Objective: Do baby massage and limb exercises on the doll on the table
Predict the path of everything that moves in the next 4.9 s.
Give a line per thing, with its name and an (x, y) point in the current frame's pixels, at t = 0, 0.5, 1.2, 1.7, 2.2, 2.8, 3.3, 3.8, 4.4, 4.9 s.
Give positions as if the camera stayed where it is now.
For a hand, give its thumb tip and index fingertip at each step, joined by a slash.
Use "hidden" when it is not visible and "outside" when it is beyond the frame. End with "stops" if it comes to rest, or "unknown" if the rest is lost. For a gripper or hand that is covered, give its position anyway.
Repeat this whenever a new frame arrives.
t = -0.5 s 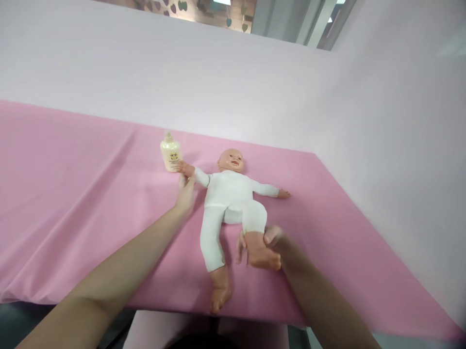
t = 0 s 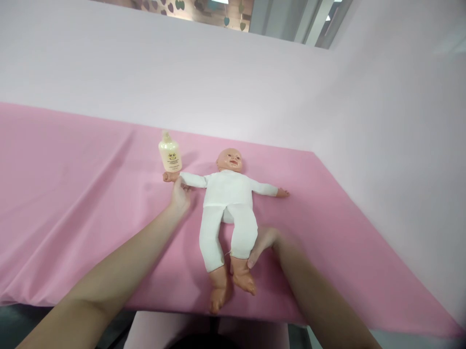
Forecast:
left hand: (182, 173)/(185, 175) (213, 187)/(210, 177) (194, 172)/(192, 167) (177, 173)/(181, 174) (204, 179)/(201, 169) (216, 194)/(218, 182) (178, 170)/(183, 169) (198, 175)/(194, 167) (217, 193)/(218, 182) (178, 172)/(183, 172)

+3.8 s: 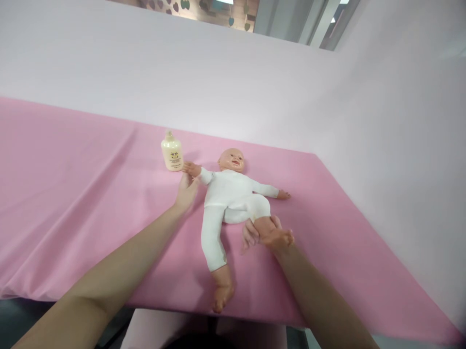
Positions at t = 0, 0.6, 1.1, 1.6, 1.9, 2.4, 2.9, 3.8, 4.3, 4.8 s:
left hand: (201, 174)/(197, 166) (219, 193)/(220, 181) (181, 171)/(186, 171) (194, 170)/(190, 164) (218, 192)/(219, 181) (213, 184)/(210, 174) (182, 172)/(183, 171) (220, 196)/(224, 184) (194, 172)/(189, 165) (180, 169)/(184, 167)
right hand: (272, 211)/(256, 229) (260, 194)/(252, 215) (256, 267)/(246, 260) (275, 236)/(258, 250) (258, 199)/(249, 212) (263, 211)/(248, 226) (251, 267)/(243, 261) (256, 196)/(248, 207) (270, 236)/(244, 243) (262, 265)/(242, 260)

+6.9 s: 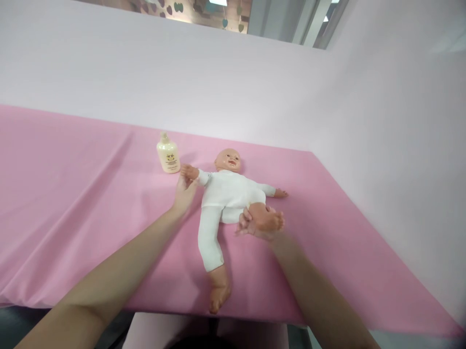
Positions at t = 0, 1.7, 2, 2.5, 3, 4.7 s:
left hand: (200, 177)/(194, 168) (203, 178)/(198, 170) (217, 199)/(222, 188) (184, 171)/(182, 166) (176, 172)/(180, 169) (173, 175)/(179, 172)
right hand: (263, 204)/(250, 220) (265, 219)/(247, 231) (249, 197)/(241, 210) (256, 233)/(237, 243) (252, 267)/(242, 260) (254, 260)/(239, 259)

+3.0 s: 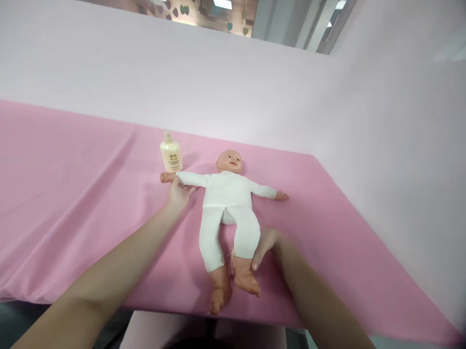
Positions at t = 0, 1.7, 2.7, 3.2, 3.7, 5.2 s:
left hand: (179, 173)/(183, 170) (176, 175)/(181, 173) (211, 189)/(208, 178) (175, 175)/(181, 173) (205, 185)/(204, 173) unknown
right hand: (254, 270)/(243, 263) (256, 263)/(241, 261) (257, 208)/(243, 220) (252, 265)/(241, 261) (266, 222)/(249, 241) (258, 257)/(250, 268)

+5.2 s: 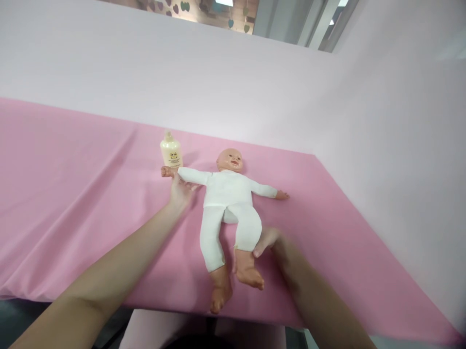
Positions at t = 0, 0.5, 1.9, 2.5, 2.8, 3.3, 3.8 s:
right hand: (259, 256)/(250, 267) (254, 197)/(247, 215) unknown

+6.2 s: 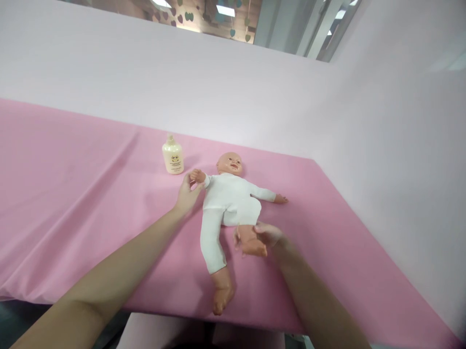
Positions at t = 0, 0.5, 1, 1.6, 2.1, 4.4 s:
left hand: (204, 182)/(198, 173) (183, 175)/(183, 172) (211, 189)/(209, 178) (208, 185)/(205, 177) (187, 175)/(186, 173) (209, 187)/(206, 177)
right hand: (255, 227)/(238, 237) (253, 265)/(241, 262) (261, 208)/(245, 218) (259, 203)/(246, 215) (252, 263)/(245, 257) (265, 207)/(251, 221)

